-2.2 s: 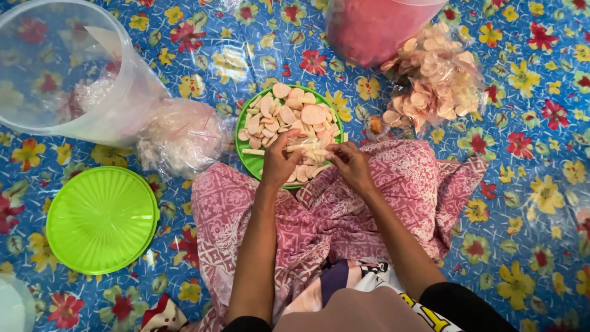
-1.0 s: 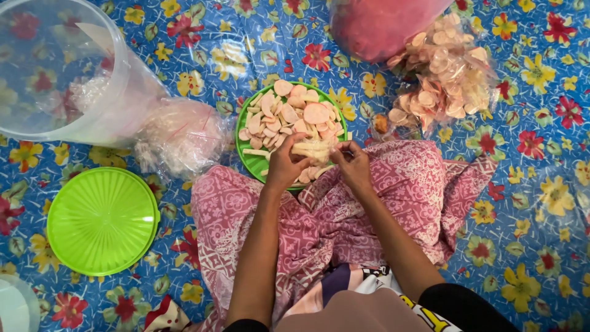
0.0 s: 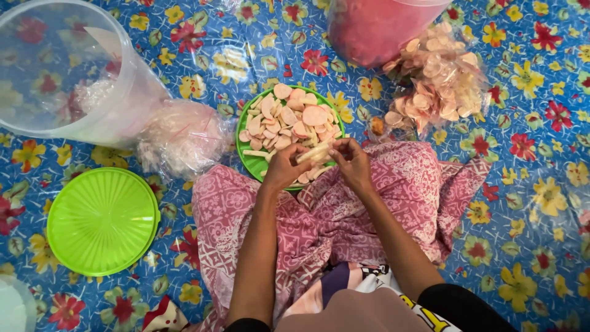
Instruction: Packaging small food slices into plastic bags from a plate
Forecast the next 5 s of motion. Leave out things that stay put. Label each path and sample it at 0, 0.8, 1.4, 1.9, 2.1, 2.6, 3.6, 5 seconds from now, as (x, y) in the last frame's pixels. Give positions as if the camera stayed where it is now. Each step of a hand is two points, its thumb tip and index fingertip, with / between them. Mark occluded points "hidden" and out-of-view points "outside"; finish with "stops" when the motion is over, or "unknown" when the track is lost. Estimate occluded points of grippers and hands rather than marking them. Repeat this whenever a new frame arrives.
clear plastic bag with pale food sticks: (314, 155) (306, 168) (310, 165) (306, 167) (307, 167) (440, 61) hidden hidden
left hand: (312, 163)/(309, 152) (312, 158)/(311, 154) (316, 156)/(314, 149) (313, 155)/(309, 152) (313, 159)/(308, 154) (289, 144)/(285, 135) (201, 142)/(197, 136) (162, 152)/(157, 145)
right hand: (329, 152)/(334, 145) (317, 170)/(317, 149) (319, 158)/(318, 155) (322, 160)/(324, 160) (324, 165)/(328, 164) (459, 70)/(463, 73) (346, 146)/(342, 140) (345, 146)/(340, 140)

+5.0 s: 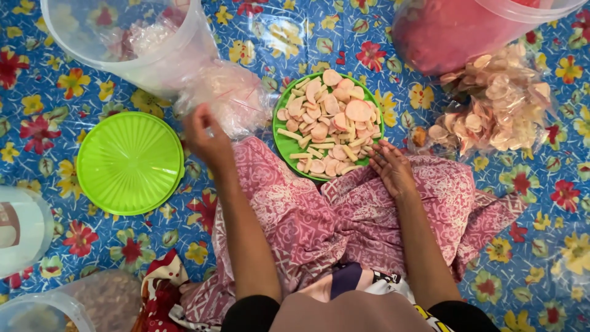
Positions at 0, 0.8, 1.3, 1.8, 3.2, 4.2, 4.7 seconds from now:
small clear plastic bag: hidden (362, 151) (337, 125) (353, 146) (362, 160) (347, 151) (347, 153)
small clear plastic bag: hidden (360, 151) (366, 149) (379, 132) stops
left hand: (207, 111)/(206, 102) (348, 155)/(361, 144) (319, 130)/(320, 116) (338, 144)/(350, 136) (356, 163)/(352, 162) (339, 141)/(331, 119) (338, 144)/(332, 121)
right hand: (384, 149)/(381, 141) (378, 152)/(380, 156) (385, 149)/(382, 150) (385, 153)/(381, 146) (365, 166)/(369, 167) (363, 165)/(369, 154) (363, 164)/(367, 153)

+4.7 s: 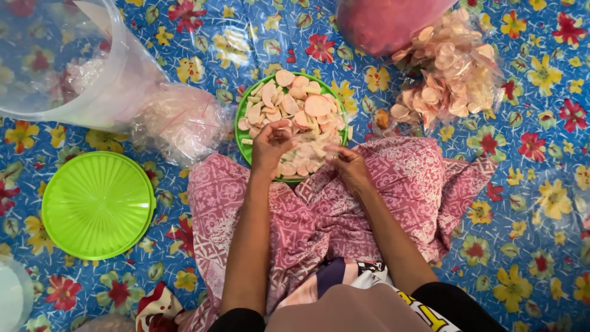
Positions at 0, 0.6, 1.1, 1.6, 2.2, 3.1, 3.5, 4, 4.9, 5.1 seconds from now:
small clear plastic bag: (309, 150) (312, 151) (308, 150) (300, 133) (286, 128) (307, 146) (304, 155) (302, 162) (300, 151) (298, 151)
large round pink food slice: (317, 105) (317, 105) (317, 105) (317, 105) (315, 108) (307, 146) (304, 155) (302, 163) (297, 156) (295, 155)
left hand: (296, 143)/(286, 121) (295, 153)/(283, 130) (312, 162)/(308, 141) (292, 137)/(286, 133) (280, 133)/(276, 130) (304, 156)/(297, 129) (311, 164)/(301, 148) (298, 143)/(299, 142) (297, 135)/(297, 132) (293, 135)/(295, 134)
right hand: (327, 157)/(329, 145) (330, 158)/(334, 145) (314, 160)/(312, 151) (318, 117)/(319, 114) (323, 104)/(325, 100) (316, 138)/(320, 131) (312, 147)/(312, 139) (307, 154)/(306, 148) (310, 148)/(314, 138) (308, 149)/(309, 144)

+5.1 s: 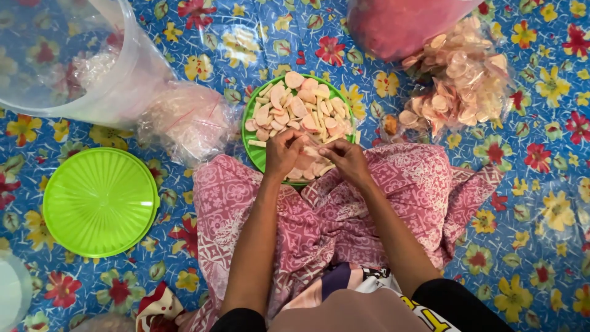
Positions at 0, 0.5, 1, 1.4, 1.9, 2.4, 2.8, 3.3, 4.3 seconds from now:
small clear plastic bag: (309, 155) (321, 155) (496, 43) hidden hidden hidden hidden hidden hidden
small clear plastic bag: (351, 128) (351, 128) (351, 128) (351, 128) (351, 128) (350, 129) (336, 139) (319, 155) (323, 167)
large round pink food slice: (305, 160) (320, 158) (477, 43) hidden hidden hidden hidden hidden hidden
left hand: (303, 139)/(306, 138) (310, 136)/(315, 143) (298, 141)/(300, 134) (291, 142)/(293, 133) (291, 140)/(294, 133) (292, 141)/(295, 134) (311, 145)/(311, 137) (303, 146)/(305, 142) (330, 162)/(327, 157)
right hand: (318, 153)/(320, 148) (333, 160)/(335, 160) (497, 59)/(499, 54) (382, 134)/(381, 122) (361, 134)/(356, 119) (351, 136)/(353, 121) (340, 147)/(345, 143) (331, 155)/(331, 152) (328, 168)/(328, 165)

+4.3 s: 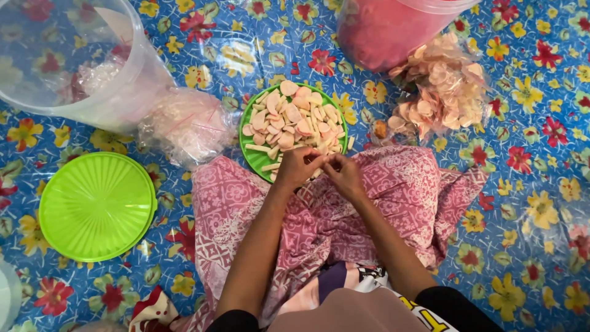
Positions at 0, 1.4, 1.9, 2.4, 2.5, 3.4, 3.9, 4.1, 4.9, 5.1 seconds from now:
small clear plastic bag: (318, 161) (322, 150) (321, 155) (316, 157) (313, 157) (293, 134) (313, 144) (315, 152) stops
round pink food slice: hidden hidden hidden hidden hidden (302, 135) (318, 144) (316, 152) stops
left hand: (325, 158)/(322, 154) (317, 150)/(318, 136) (310, 145)/(313, 139) (320, 160)/(317, 146) (313, 154)/(309, 144) (288, 133)/(283, 126) (305, 145)/(302, 137) (308, 150)/(308, 140) (319, 157)/(316, 135) (319, 159)/(317, 134)
right hand: (323, 165)/(323, 162) (330, 162)/(333, 149) (331, 168)/(330, 159) (324, 169)/(319, 154) (319, 158)/(314, 146) (303, 137)/(310, 132) (324, 144)/(324, 133) (325, 150)/(323, 139) (318, 154)/(325, 145) (318, 153)/(326, 144)

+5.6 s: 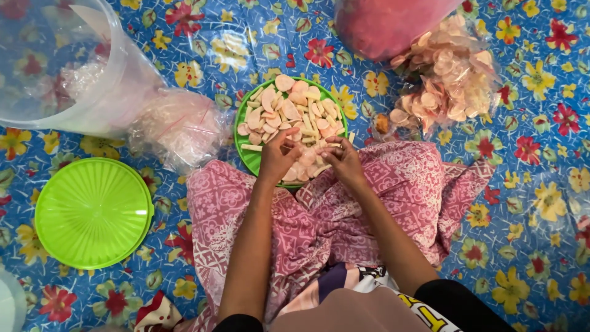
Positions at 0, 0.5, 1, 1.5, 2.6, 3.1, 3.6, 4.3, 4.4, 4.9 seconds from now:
round pink food slice: (309, 157) (309, 158) (311, 167) (315, 168) hidden hidden hidden hidden hidden hidden
left hand: (300, 150)/(297, 130) (306, 150)/(307, 147) (316, 158)/(314, 154) (306, 153)/(308, 150) (253, 142)/(259, 137) (198, 155)/(171, 150) (177, 150)/(174, 149) (314, 162)/(315, 157) (317, 164)/(316, 157) (316, 173)/(317, 171)
right hand: (322, 156)/(328, 139) (313, 162)/(319, 143) (316, 163)/(318, 160) (332, 173)/(333, 171) (354, 152)/(352, 143) (349, 148)/(346, 139) (348, 149)/(345, 140) (358, 160)/(336, 143) (339, 163)/(336, 155) (339, 164)/(334, 159)

